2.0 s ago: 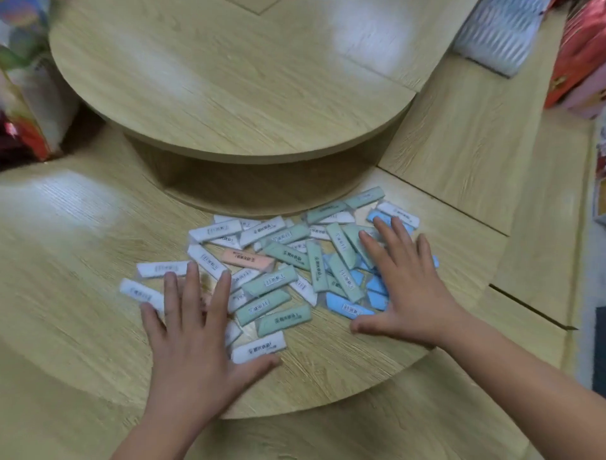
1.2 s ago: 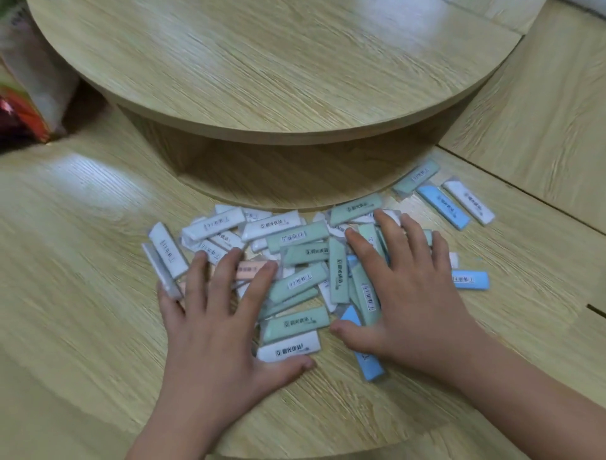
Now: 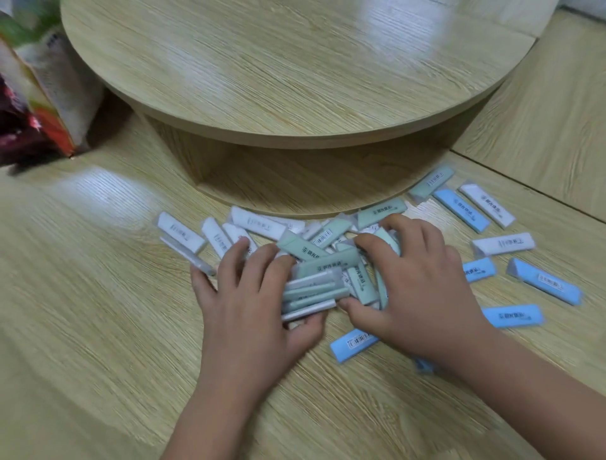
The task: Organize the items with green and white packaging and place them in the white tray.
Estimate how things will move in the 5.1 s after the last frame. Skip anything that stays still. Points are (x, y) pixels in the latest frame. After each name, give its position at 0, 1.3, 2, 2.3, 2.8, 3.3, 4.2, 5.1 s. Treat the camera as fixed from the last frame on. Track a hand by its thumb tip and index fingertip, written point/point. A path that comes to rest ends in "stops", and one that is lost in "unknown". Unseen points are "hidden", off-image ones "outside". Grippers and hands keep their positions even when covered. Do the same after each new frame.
bunch of green and white erasers: (327, 273) (337, 248) (347, 233) (360, 231) (461, 268) outside outside outside
left hand: (321, 314)/(291, 270) (322, 295)/(322, 230) (325, 274)/(339, 214) (343, 278)/(357, 211) (428, 341)/(477, 244) unknown
right hand: (343, 301)/(359, 245) (325, 270)/(337, 220) (328, 260)/(341, 201) (344, 262)/(354, 198) (440, 339)/(472, 225) outside outside outside

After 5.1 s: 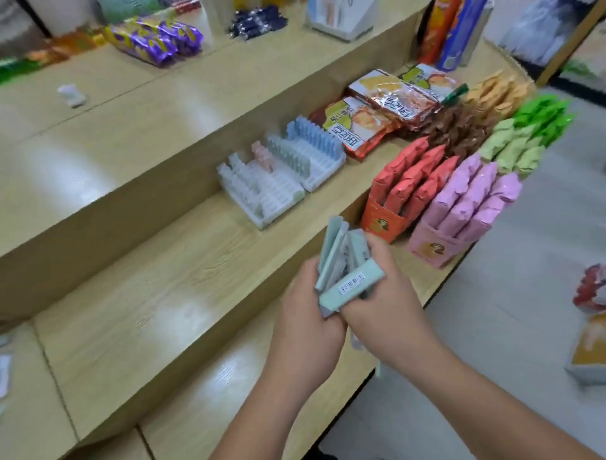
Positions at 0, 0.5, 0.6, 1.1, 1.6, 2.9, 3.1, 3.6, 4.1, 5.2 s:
bunch of green and white erasers: (345, 267) (207, 222) (200, 219) (192, 221) (196, 228) stops
pink eraser: hidden hidden hidden hidden hidden (147, 268) (173, 267) (258, 157) (273, 154) (273, 164)
green eraser: hidden hidden hidden hidden hidden (189, 215) (214, 191) (289, 127) (299, 128) (319, 153)
left hand: (342, 299)/(351, 262) (213, 241)/(209, 212) (208, 238)/(202, 210) (196, 241)/(179, 226) (201, 240)/(171, 215) (149, 268)/(128, 253) (155, 247)/(131, 233) (250, 154)/(250, 136) (269, 152)/(269, 149) (270, 167)/(270, 164)
right hand: (325, 295)/(339, 241) (200, 239)/(196, 208) (194, 235)/(187, 207) (184, 228)/(179, 212) (195, 233)/(191, 194) (181, 208)/(180, 209) (212, 184)/(206, 179) (287, 117)/(286, 102) (306, 117)/(302, 104) (320, 133)/(313, 136)

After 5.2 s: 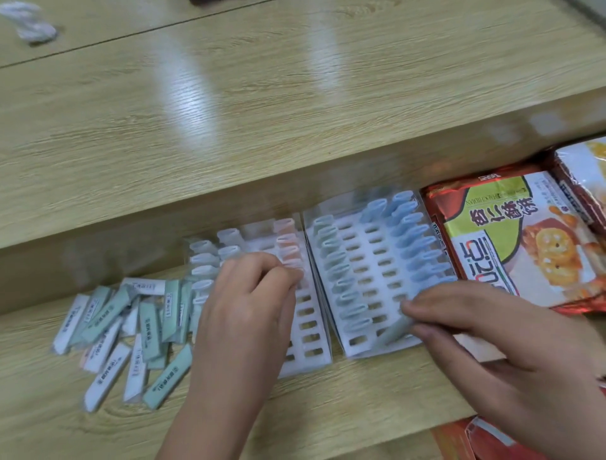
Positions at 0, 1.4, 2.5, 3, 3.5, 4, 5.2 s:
green eraser: (394, 333) (361, 339) stops
white eraser: (135, 369) (135, 369) (21, 380) (194, 339) (239, 311) hidden hidden
green eraser: (168, 377) hidden (101, 414) (305, 352) (396, 270) (360, 216) hidden
left hand: (285, 287)/(288, 281) (80, 401)/(67, 377) outside (170, 347)/(167, 339) (228, 329)/(235, 323) (347, 320)/(329, 273) (60, 339)/(59, 317)
right hand: (418, 314)/(399, 301) (59, 419)/(57, 374) (123, 407)/(107, 396) (317, 375)/(331, 338) (419, 271)/(420, 253) (384, 213)/(378, 198) (98, 327)/(92, 297)

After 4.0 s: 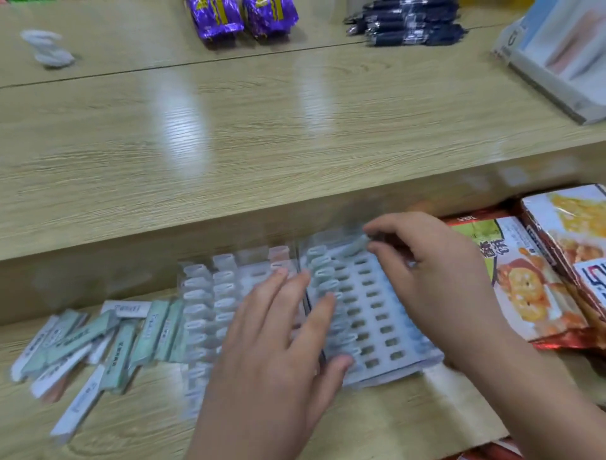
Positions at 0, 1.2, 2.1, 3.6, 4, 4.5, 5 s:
green eraser: (150, 333) hidden (156, 293) (363, 253) (348, 256) hidden hidden
green eraser: (82, 337) (82, 337) (53, 321) (347, 259) hidden hidden hidden
white eraser: (61, 370) (61, 370) (61, 370) (61, 370) (61, 370) (61, 370) (74, 361)
left hand: (338, 348)/(321, 301) (29, 363)/(30, 339) (23, 322)/(48, 316) (347, 264)/(341, 272) (336, 284)/(342, 268) (218, 295)/(223, 275) (72, 385)/(63, 357)
right hand: (374, 247)/(369, 232) (75, 350)/(73, 318) (168, 276)/(137, 261) (363, 254)/(359, 249) (374, 257)/(345, 249) (290, 276)/(263, 260) (104, 368)/(139, 303)

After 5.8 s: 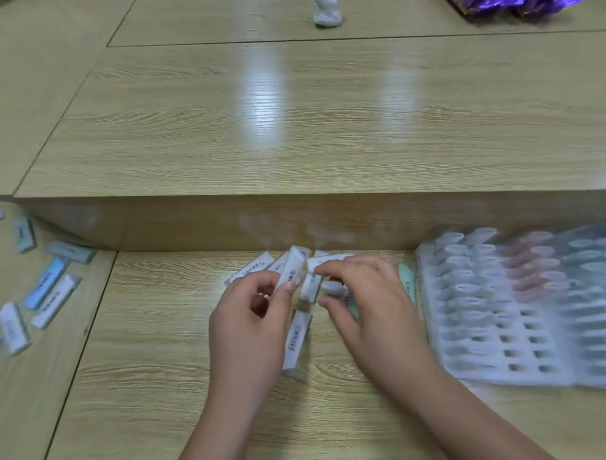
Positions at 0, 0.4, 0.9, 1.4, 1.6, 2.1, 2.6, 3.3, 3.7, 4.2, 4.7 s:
white eraser: (290, 272) (437, 255) (592, 264) (578, 313) (552, 322) (551, 323) (527, 316) (511, 323) (516, 334) hidden hidden
green eraser: (334, 288) (601, 272) outside outside outside outside outside outside hidden hidden hidden
pink eraser: (293, 292) (293, 292) (293, 292) (293, 292) (293, 292) (293, 292) (293, 292) (293, 292) (293, 292) (293, 292) (256, 296)
green eraser: (357, 292) (357, 292) (357, 292) (357, 292) (357, 292) (357, 292) (357, 292) (357, 292) (357, 292) (357, 292) (331, 299)
left hand: (290, 281)/(290, 285) (448, 273)/(457, 267) (597, 286)/(602, 221) (567, 307)/(586, 293) (541, 316)/(556, 301) (542, 313)/(545, 301) (515, 318)/(518, 313) (510, 331)/(508, 329) (455, 327)/(452, 303) (272, 309)/(263, 291) (255, 309)/(256, 303)
right hand: (322, 299)/(317, 270) (601, 270)/(605, 213) outside outside outside outside outside outside (602, 270)/(572, 260) (345, 330)/(359, 297) (336, 308)/(335, 299)

